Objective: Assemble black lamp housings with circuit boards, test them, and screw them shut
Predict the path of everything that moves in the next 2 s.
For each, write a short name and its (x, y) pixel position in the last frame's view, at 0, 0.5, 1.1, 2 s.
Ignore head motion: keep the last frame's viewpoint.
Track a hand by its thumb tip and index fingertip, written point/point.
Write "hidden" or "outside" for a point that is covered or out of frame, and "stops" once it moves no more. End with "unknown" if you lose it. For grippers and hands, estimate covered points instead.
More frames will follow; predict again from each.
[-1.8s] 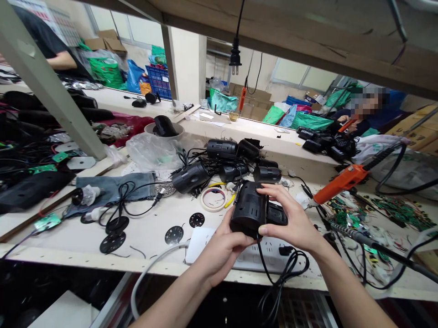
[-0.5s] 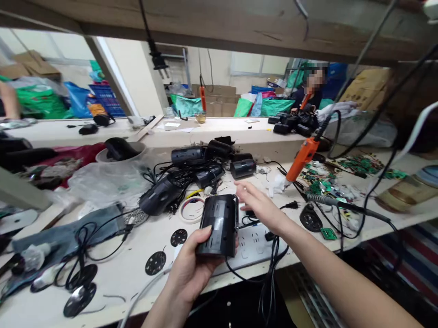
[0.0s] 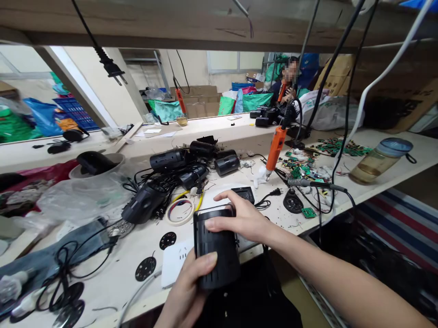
black cylindrical lamp housing with cord: (217, 248) (253, 271) (288, 293) (277, 285)
right hand: (206, 226)/(214, 201) (266, 225)/(263, 219) (255, 236)/(247, 213) (257, 232)/(251, 210)

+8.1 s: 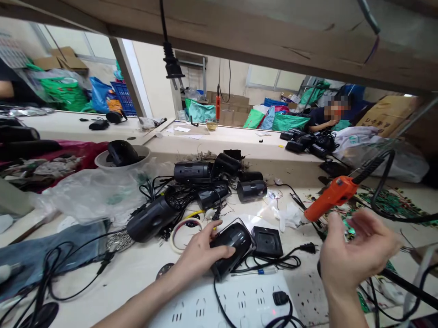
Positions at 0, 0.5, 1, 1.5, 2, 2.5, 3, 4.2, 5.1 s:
black cylindrical lamp housing with cord: (230, 248) (235, 247) (238, 248) (237, 247) (236, 244) (238, 246) (239, 247) (221, 258) (223, 253)
orange electric screwdriver: (330, 198) (322, 199) (314, 231) (317, 252) (289, 239) (292, 209) (262, 210) (214, 221) (233, 279)
left hand: (230, 248)/(222, 223) (232, 245)/(239, 232) (238, 256)/(243, 239) (242, 260)/(239, 240) (242, 258)/(234, 237) (246, 265)/(236, 240) (245, 266)/(238, 242) (225, 277)/(218, 244) (223, 270)/(220, 250)

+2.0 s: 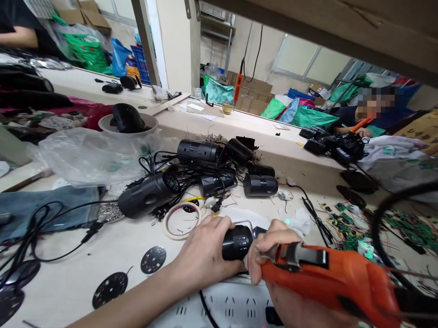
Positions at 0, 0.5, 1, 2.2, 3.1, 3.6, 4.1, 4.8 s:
black cylindrical lamp housing with cord: (235, 243) (237, 246) (237, 246) (215, 255) (218, 250) (225, 252) (229, 262) outside
orange electric screwdriver: (325, 278) (354, 242) (293, 228) (218, 230) hidden hidden (371, 238) (405, 227)
left hand: (238, 260)/(233, 235) (242, 270)/(236, 238) (241, 270)/(237, 241) (216, 277)/(214, 239) (216, 270)/(215, 247) (218, 274)/(216, 242) (211, 281)/(213, 254) outside/(216, 302)
right hand: (274, 264)/(259, 253) (430, 276)/(304, 217) (334, 251)/(260, 213) (269, 232)/(216, 203) outside/(224, 273) outside/(309, 240) (402, 249)/(369, 232) (301, 277)/(263, 269)

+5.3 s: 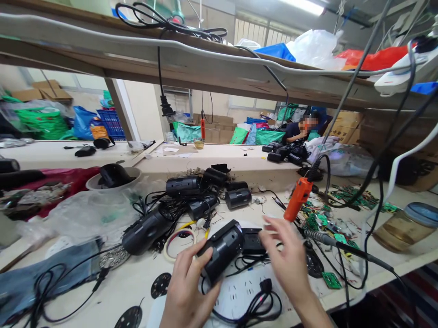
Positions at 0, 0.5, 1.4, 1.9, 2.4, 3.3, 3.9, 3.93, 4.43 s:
black cylindrical lamp housing with cord: (220, 251) (217, 249) (227, 252) (228, 253) (228, 256) (228, 258) (224, 249) (223, 246) (224, 252)
orange electric screwdriver: (297, 200) (293, 197) (241, 197) (246, 199) (242, 200) (229, 193) (245, 191) (250, 190) (257, 204)
left hand: (212, 275)/(213, 253) (212, 269)/(218, 250) (223, 271)/(227, 240) (222, 273)/(227, 243) (220, 274)/(230, 244) (224, 273)/(227, 250) (218, 268)/(220, 235) (218, 263)/(218, 234) (211, 238)/(215, 237)
right hand: (266, 232)/(263, 220) (280, 194)/(284, 195) (268, 196)/(223, 189) (270, 198)/(225, 194) (269, 196)/(221, 195) (254, 187)/(212, 201) (271, 190)/(223, 191) (274, 191)/(225, 191) (284, 204)/(237, 203)

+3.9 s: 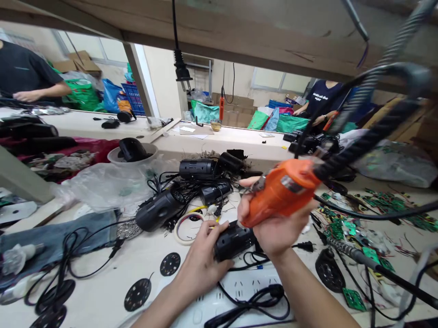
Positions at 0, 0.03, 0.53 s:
orange electric screwdriver: (279, 194) (288, 194) (291, 213)
left hand: (225, 260)/(230, 227) (226, 255)/(228, 225) (221, 229)/(225, 227)
right hand: (323, 200)/(244, 186) (330, 203)/(247, 187) (331, 219)/(259, 203)

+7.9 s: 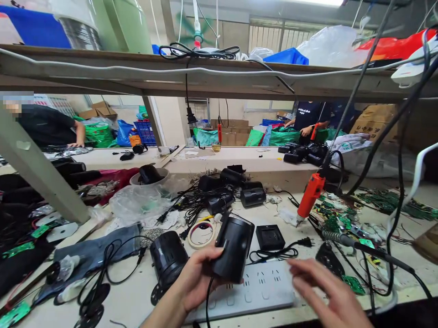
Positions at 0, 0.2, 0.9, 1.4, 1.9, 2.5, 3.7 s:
orange electric screwdriver: (311, 195) (311, 195) (311, 195) (311, 195) (310, 191) (283, 203) (273, 208)
black cylindrical lamp housing with cord: (232, 248) (235, 247) (240, 243) (235, 240) (233, 241) (237, 241) (234, 237)
left hand: (222, 251)/(228, 246) (227, 254)/(231, 234) (236, 262)/(231, 232) (234, 257)/(229, 230) (233, 250)/(221, 229) (232, 256)/(230, 231) (232, 238)/(224, 233)
right hand: (293, 283)/(284, 270) (313, 225)/(313, 219) (258, 222)/(252, 227) (251, 230)/(246, 225) (297, 193)/(314, 189) (303, 199)/(272, 192) (291, 205)/(258, 218)

